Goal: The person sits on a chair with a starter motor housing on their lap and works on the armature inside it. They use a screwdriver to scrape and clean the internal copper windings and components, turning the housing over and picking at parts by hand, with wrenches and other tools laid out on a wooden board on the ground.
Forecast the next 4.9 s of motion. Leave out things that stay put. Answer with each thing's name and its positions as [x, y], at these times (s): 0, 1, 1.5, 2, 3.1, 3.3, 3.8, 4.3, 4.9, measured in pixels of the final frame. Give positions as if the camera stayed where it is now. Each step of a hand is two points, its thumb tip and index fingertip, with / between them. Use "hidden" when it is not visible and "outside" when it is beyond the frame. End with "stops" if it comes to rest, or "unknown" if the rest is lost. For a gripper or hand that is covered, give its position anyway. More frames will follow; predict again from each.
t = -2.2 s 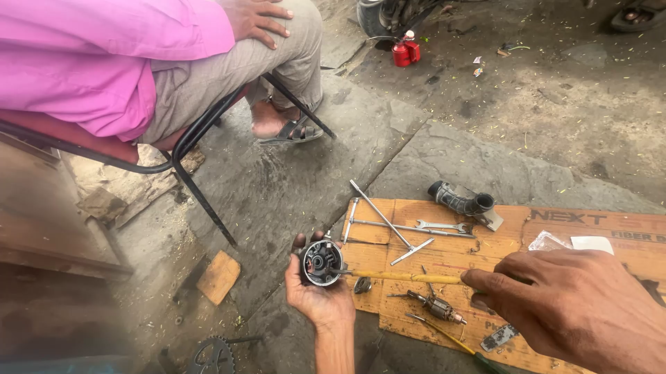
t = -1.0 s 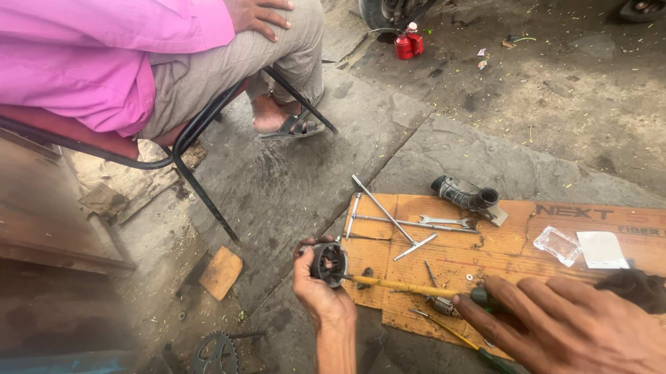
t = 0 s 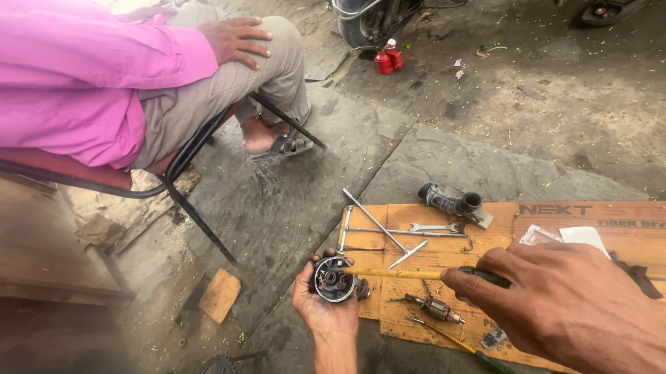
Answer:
round metal starter motor housing: [334, 278] [336, 280] [336, 271] [323, 278] [327, 277] [327, 275] [328, 275] [398, 270] [438, 278]
long yellow screwdriver with green handle: [432, 275] [430, 272] [435, 272] [429, 276] [421, 288] [422, 290] [473, 240] [528, 321] [528, 321]
left hand: [306, 264]/[314, 257] [315, 260]/[325, 257] [316, 249]/[326, 252] [291, 265]/[301, 263] [299, 262]/[308, 260] [301, 260]/[312, 256] [295, 265]/[308, 257] [369, 247]/[378, 242] [411, 249]/[419, 247]
right hand: [499, 310]/[451, 270] [505, 313]/[457, 275] [493, 301]/[465, 273] [499, 308]/[466, 277] [494, 341]/[458, 303] [494, 349]/[465, 301] [520, 255]/[510, 236] [476, 253]/[465, 238] [463, 279]/[449, 271]

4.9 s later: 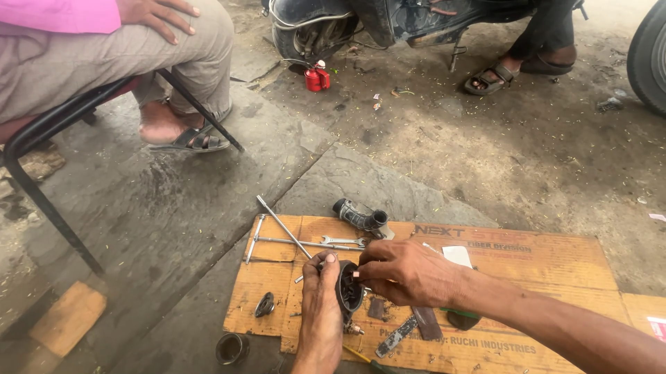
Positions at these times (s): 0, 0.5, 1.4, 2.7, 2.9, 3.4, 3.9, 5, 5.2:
round metal starter motor housing: [349, 287] [353, 293] [359, 286] [361, 294] [366, 297] [363, 295] [358, 292] [354, 291] [350, 286]
left hand: [327, 257]/[334, 257] [341, 263]/[345, 264] [340, 262]/[339, 261] [340, 282]/[339, 261] [346, 281]/[343, 260] [340, 279]/[342, 262] stops
right hand: [370, 286]/[359, 278] [369, 291]/[371, 276] [376, 285]/[361, 277] [385, 284]/[359, 289] [394, 287]/[361, 295] [377, 296]/[368, 289] [381, 295]/[370, 284] [359, 301]/[366, 287] [362, 298]/[358, 286]

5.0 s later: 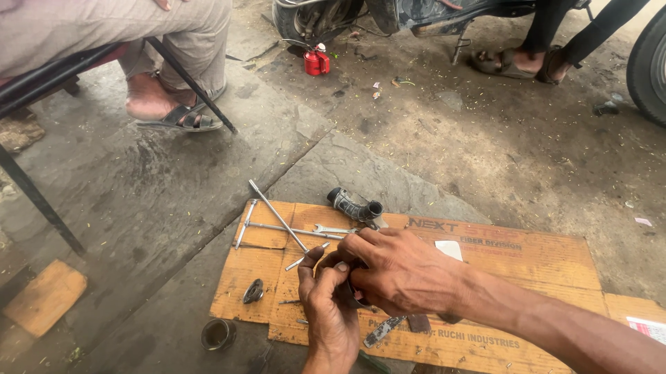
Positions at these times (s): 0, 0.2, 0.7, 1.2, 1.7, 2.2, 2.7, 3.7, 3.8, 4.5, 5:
round metal starter motor housing: [350, 285] [346, 280] [348, 265] [340, 241] [339, 243] [340, 244] [333, 243] [339, 246] [340, 246] [331, 246] [334, 247]
left hand: [338, 266]/[323, 248] [336, 270]/[321, 248] [323, 273]/[330, 233] [311, 258]/[308, 231] [304, 264]/[300, 235] [311, 261]/[308, 236] [300, 266]/[294, 239] [305, 266]/[305, 239] [304, 267]/[305, 238] [297, 263]/[298, 237] [299, 262]/[302, 238]
right hand: [355, 295]/[363, 281] [358, 292]/[355, 279] [361, 260]/[348, 242] [361, 254]/[361, 236] [360, 249]/[355, 239] [352, 248]/[352, 246] [357, 252]/[352, 247] [357, 248]/[354, 242] [356, 248]/[353, 241] [351, 251]/[346, 244] [350, 254]/[345, 246]

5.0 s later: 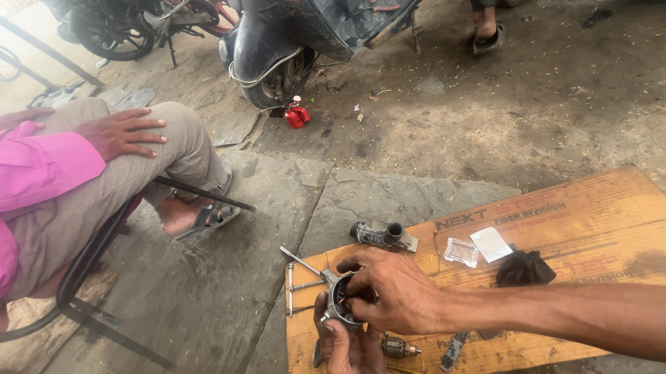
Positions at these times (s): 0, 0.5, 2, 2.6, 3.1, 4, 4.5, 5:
round metal starter motor housing: [348, 299] [348, 297] [359, 303] [360, 305] [357, 304] [356, 295] [358, 295] [355, 300]
left hand: [324, 323]/[323, 295] [325, 320]/[323, 293] [327, 312]/[340, 287] [329, 311]/[345, 289] [325, 309]/[344, 287] [332, 312]/[330, 287] [358, 309]/[341, 293] [352, 308]/[338, 298]
right hand: [357, 308]/[353, 299] [355, 304]/[355, 299] [369, 301]/[360, 288] [369, 301]/[357, 289] [372, 299]/[359, 293] [363, 301]/[357, 293] [369, 299]/[360, 294] [365, 315]/[362, 299]

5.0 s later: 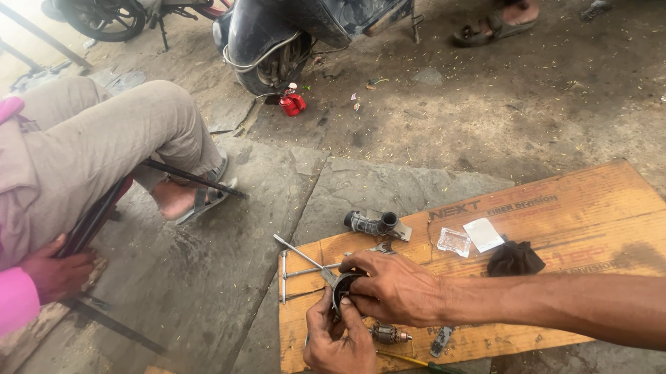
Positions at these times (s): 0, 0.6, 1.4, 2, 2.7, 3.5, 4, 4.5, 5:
left hand: [345, 300]/[331, 289] [347, 299]/[329, 288] [362, 303]/[328, 283] stops
right hand: [358, 307]/[356, 291] [358, 295]/[351, 288] [365, 288]/[347, 284] [360, 288]/[350, 282] [361, 286]/[354, 281] [363, 292]/[357, 283] [362, 298]/[366, 284] [361, 298]/[356, 287] [355, 292]/[348, 284]

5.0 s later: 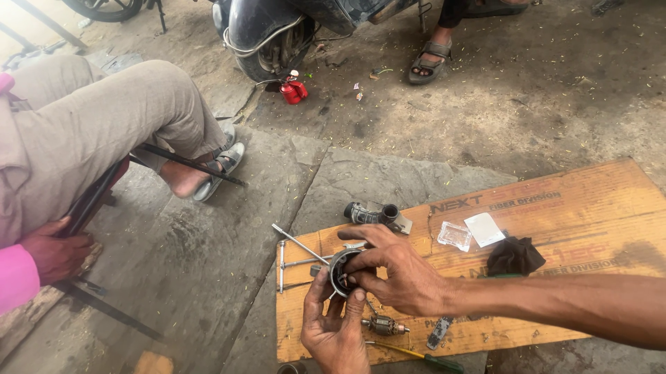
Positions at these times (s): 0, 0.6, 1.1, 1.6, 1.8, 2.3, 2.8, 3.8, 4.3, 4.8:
round metal starter motor housing: [349, 272] [345, 272] [348, 272] [351, 272] [353, 271] [335, 265] [302, 274] [303, 273] [308, 268] [303, 272]
left hand: [362, 292]/[327, 271] [357, 292]/[324, 270] [362, 293]/[328, 270] [365, 291]/[331, 269] [367, 292]/[333, 270] [350, 283]/[289, 273] [270, 292]/[280, 275] [270, 291]/[293, 265] [281, 287]/[289, 275] [278, 289]/[288, 283]
right hand: [355, 283]/[348, 276] [361, 281]/[343, 273] [354, 281]/[342, 271] [359, 276]/[355, 272] [362, 274]/[361, 269] [344, 266]/[341, 264] [309, 299]/[302, 278] [312, 294]/[303, 271] [316, 291]/[309, 272] [315, 292]/[307, 276]

